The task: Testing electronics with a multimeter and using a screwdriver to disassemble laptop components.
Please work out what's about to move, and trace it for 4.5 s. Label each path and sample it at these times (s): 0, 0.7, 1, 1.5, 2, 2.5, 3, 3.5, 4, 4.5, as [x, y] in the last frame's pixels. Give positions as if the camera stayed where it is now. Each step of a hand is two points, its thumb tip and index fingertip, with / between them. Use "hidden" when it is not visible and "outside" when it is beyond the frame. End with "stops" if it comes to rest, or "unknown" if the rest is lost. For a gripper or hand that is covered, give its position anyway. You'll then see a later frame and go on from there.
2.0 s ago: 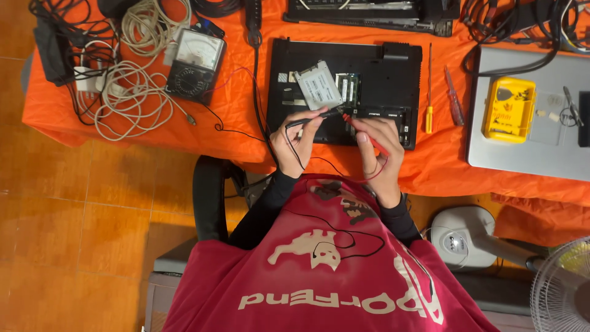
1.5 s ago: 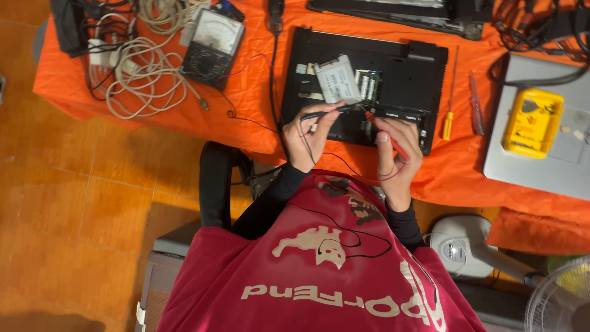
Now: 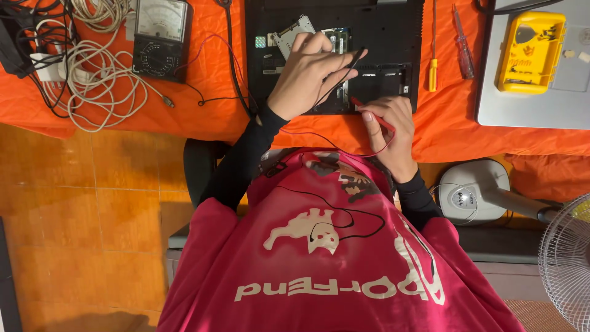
red multimeter probe: [372, 114] [360, 118] [357, 120] [357, 121] [358, 121] [361, 116] stops
left hand: [352, 72]/[356, 54] [357, 77]/[356, 63] [355, 78]/[360, 62] [354, 82]/[365, 60] [355, 82]/[366, 60] [355, 84]/[367, 64] [354, 82]/[366, 62] [355, 83]/[367, 62] [356, 80]/[363, 62] [355, 78]/[365, 56]
right hand: [364, 111]/[363, 109] [351, 117]/[351, 114] [349, 120]/[350, 115] [350, 121]/[350, 117] [349, 121]/[350, 116] [353, 115]/[353, 111] stops

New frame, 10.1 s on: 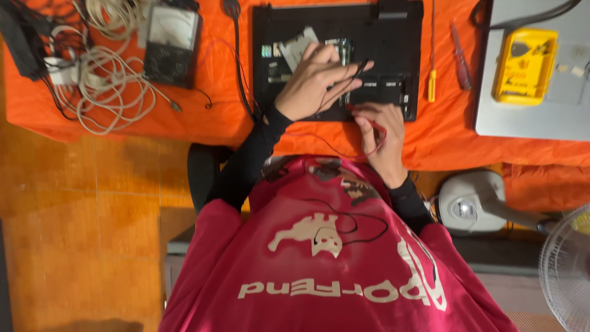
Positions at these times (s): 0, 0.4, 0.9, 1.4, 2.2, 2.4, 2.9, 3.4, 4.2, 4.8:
black multimeter probe: [358, 72] [362, 72] [350, 94] [351, 137] [290, 70] [295, 66] [284, 69] [285, 72] [346, 121] [396, 118]
red multimeter probe: [367, 120] [369, 123] [400, 136] [435, 129] [352, 62] [359, 61] [358, 64] [353, 72] [468, 137] [439, 153]
left hand: [360, 84]/[372, 62] [357, 84]/[363, 65] [362, 98]/[365, 87] [362, 128]/[363, 117] [294, 64]/[290, 57] [297, 63]/[292, 55] [290, 62]/[285, 54] [287, 66]/[282, 60] [363, 113]/[361, 101] [410, 116]/[415, 109]
right hand: [357, 115]/[358, 114] [355, 120]/[356, 119] [394, 130]/[394, 126] [429, 120]/[429, 121] [333, 59]/[333, 54] [336, 60]/[336, 57] [334, 61]/[336, 61] [328, 68]/[328, 63] [456, 123]/[451, 118] [437, 140]/[433, 141]

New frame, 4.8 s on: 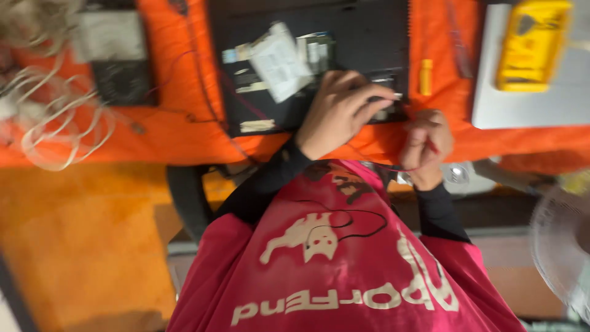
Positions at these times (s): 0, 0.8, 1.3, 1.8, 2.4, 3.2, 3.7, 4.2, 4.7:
black multimeter probe: [373, 100] [365, 147] [267, 134] [181, 101] [61, 57] stops
red multimeter probe: [422, 132] [407, 110] [229, 85] [49, 61] [55, 50] [64, 34] stops
silver laptop drive in metal caddy: [279, 63] [279, 63] [279, 63] [279, 63] [279, 63] [279, 63] [281, 36] outside [257, 8]
left hand: [386, 103]/[391, 95] [361, 145]/[385, 140] [274, 122]/[276, 119] [41, 55]/[12, 50] [166, 8]/outside outside outside [271, 16]/outside [274, 26]/outside
right hand: [418, 125]/[414, 123] [402, 115]/[401, 109] [323, 126]/[320, 102] [365, 99]/[363, 81] [391, 95]/[386, 79] [359, 72]/[364, 48] [288, 75]/[306, 29] [296, 34]/outside [276, 37]/outside

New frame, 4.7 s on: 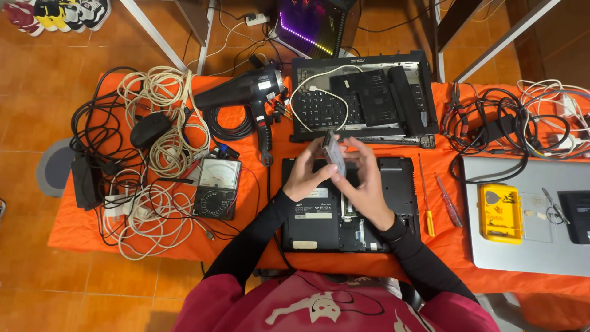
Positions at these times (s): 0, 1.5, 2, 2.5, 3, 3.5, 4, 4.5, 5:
silver laptop drive in metal caddy: [335, 157] [322, 149] [314, 142] [313, 138] [316, 136] [314, 138] [312, 136] [310, 140] [321, 124]
yellow-handled screwdriver: [428, 207] [428, 207] [428, 207] [428, 207] [428, 207] [428, 207] [470, 159] [424, 102] [422, 96]
left hand: [336, 168]/[335, 137] [323, 147]/[313, 121] [310, 138]/[308, 120] [309, 133]/[310, 118] [312, 134]/[313, 117] [308, 133]/[309, 118] [305, 128]/[304, 114] [308, 138]/[309, 112] [319, 122]/[322, 101]
right hand: [334, 174]/[351, 139] [327, 178]/[333, 155] [408, 192]/[414, 180] [466, 227]/[472, 222] [464, 227]/[466, 226] [432, 209]/[446, 206] [473, 157]/[478, 161] [445, 103]/[466, 93] [450, 82]/[469, 77]

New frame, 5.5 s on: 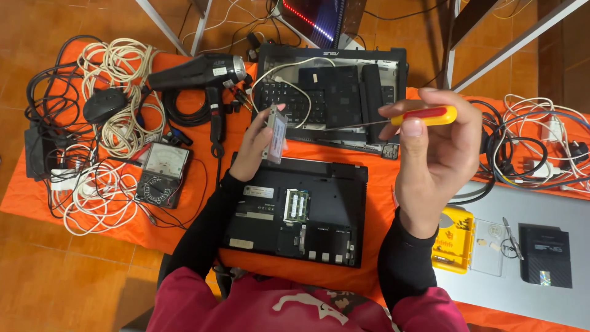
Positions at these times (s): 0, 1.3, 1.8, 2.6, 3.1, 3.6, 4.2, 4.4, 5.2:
silver laptop drive in metal caddy: [277, 136] [303, 158] [311, 165] stops
yellow-handled screwdriver: [389, 121] [396, 137] [388, 142] [371, 139] [373, 140] stops
left hand: [271, 130]/[282, 108] [306, 161]/[307, 131] [313, 169]/[312, 139] [316, 172]/[312, 141] [316, 170]/[311, 139] [311, 167]/[311, 139] stops
right hand: [412, 118]/[426, 103] [422, 144]/[436, 135] [409, 137]/[420, 136] [382, 134]/[396, 132] [382, 139]/[399, 137] [391, 138]/[406, 136] stops

